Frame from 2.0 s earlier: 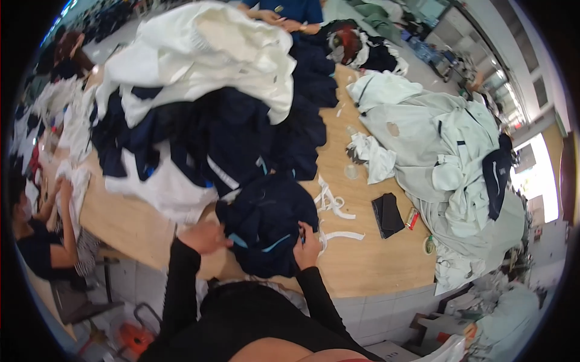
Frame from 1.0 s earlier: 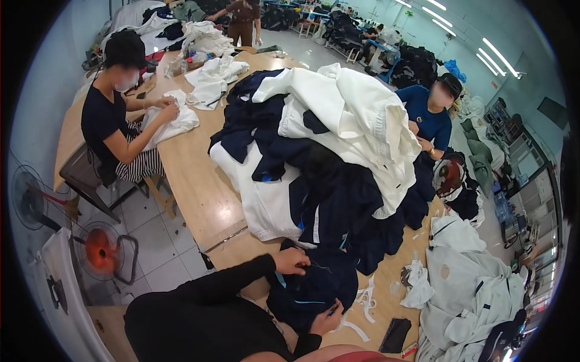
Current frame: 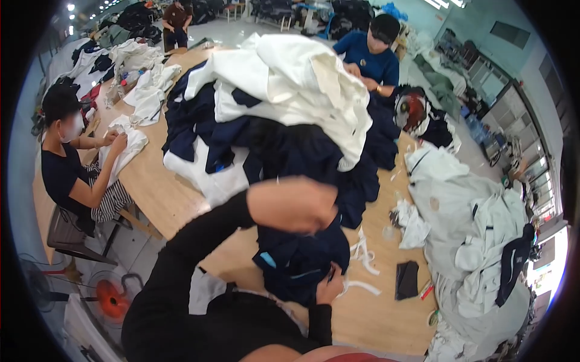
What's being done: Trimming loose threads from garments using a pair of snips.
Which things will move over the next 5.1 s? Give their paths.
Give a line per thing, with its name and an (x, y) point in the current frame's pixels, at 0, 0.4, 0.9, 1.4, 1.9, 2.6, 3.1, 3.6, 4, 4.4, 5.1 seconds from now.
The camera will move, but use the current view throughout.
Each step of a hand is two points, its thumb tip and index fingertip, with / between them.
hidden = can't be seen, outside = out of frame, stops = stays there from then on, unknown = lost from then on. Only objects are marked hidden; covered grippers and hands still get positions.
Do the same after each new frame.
left hand: (311, 224)/(308, 221) (249, 78)/(239, 62) (274, 231)/(266, 234) (274, 238)/(266, 234) (338, 355)/(332, 361) (318, 358)/outside (202, 202)/(194, 193) (262, 227)/(253, 236) (262, 235)/(255, 241) (264, 235)/(257, 240) (188, 37)/(156, 12)

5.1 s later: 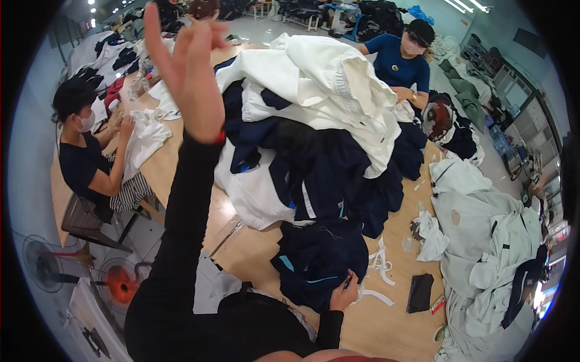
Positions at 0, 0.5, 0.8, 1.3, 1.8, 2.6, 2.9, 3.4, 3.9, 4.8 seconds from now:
navy garment with light blue trim: (322, 262) (321, 264) (321, 261) (321, 261) (322, 261) (304, 252) (321, 263) (330, 258) (337, 265) (331, 269)
blue-handled thread snips: (346, 282) (343, 283) (343, 281) (343, 282) (344, 282) (366, 304) (375, 284) (394, 311) (349, 302) (367, 306)
left hand: (214, 40)/(178, 11) (287, 270)/(298, 253) (290, 261)/(295, 246) unknown
right hand: (348, 278)/(350, 271) (343, 281)/(348, 272) (340, 282)/(347, 270) (342, 281)/(348, 271) (343, 281)/(348, 271) (367, 292)/(372, 288) (363, 275)/(373, 270) (388, 300)/(387, 298) (335, 294)/(339, 294) (369, 300)/(367, 296)

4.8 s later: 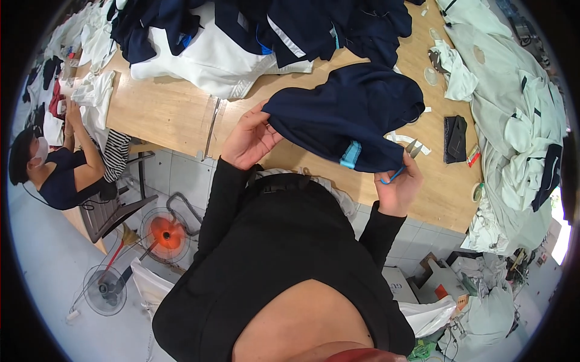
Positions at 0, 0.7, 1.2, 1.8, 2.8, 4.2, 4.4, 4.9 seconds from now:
navy garment with light blue trim: (349, 116) (358, 112) (357, 113) (360, 108) (361, 109) stops
blue-handled thread snips: (405, 161) (393, 169) (390, 157) (381, 178) (367, 161) (361, 158) (391, 155) (408, 145)
left hand: (270, 110)/(281, 101) (312, 117)/(312, 72) (316, 121)/(311, 77) (327, 123)/(317, 72) (335, 137)/(322, 74) (334, 139)/(321, 70) (332, 137)/(319, 71) (329, 135)/(318, 72)
right hand: (406, 152)/(402, 147) (369, 150)/(377, 139) (373, 143)/(372, 144) (362, 155)/(367, 155) (347, 150)/(366, 149) (350, 147)/(368, 148) (370, 144)/(391, 142) (393, 123)/(401, 115)

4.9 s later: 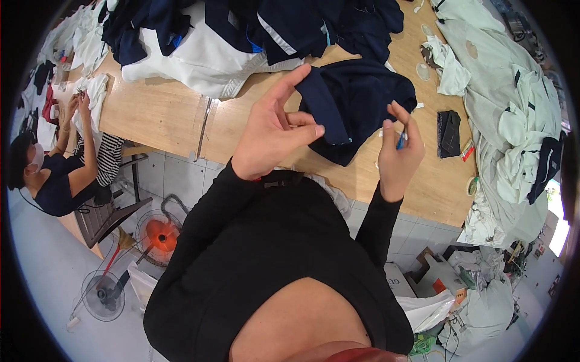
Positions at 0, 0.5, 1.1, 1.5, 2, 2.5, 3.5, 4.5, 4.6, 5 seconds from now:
navy garment with light blue trim: (355, 104) (357, 103) (354, 101) (356, 100) (360, 99) (359, 97) (358, 96) (340, 103) stops
blue-handled thread snips: (401, 139) (409, 139) (369, 147) (375, 156) (374, 160) (362, 161) (357, 154) (473, 301) (475, 295) (479, 295)
left hand: (320, 131)/(307, 69) (320, 145)/(325, 81) (316, 114)/(310, 68) (335, 123)/(339, 98) (340, 143)/(342, 110) (340, 146)/(337, 108) (333, 140)/(329, 103) (264, 95)/(263, 78) (262, 99)/(260, 82) (254, 94)/(252, 79)
right hand: (385, 117)/(393, 109) (390, 118)/(393, 116) (344, 143)/(344, 134) (353, 144)/(354, 140) (353, 151)/(361, 134) (351, 141)/(353, 134) (337, 145)/(357, 143) (464, 325)/(463, 340) (464, 340)/(458, 357) (474, 333)/(481, 351)

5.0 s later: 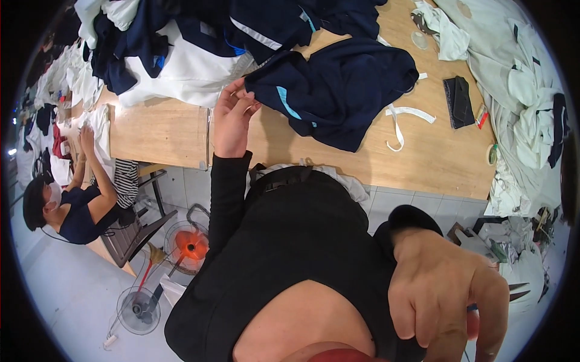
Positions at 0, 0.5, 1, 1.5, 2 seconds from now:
blue-handled thread snips: (497, 298) (446, 264) (426, 147) (425, 152) (344, 130)
left hand: (250, 95)/(246, 81) (308, 103)/(301, 78) (286, 122)/(283, 114) (283, 88)/(289, 75) (285, 102)/(289, 97)
right hand: (487, 343)/outside (456, 288)/(450, 304) (416, 128)/(409, 116) (409, 132)/(406, 127) (334, 131)/(334, 123)

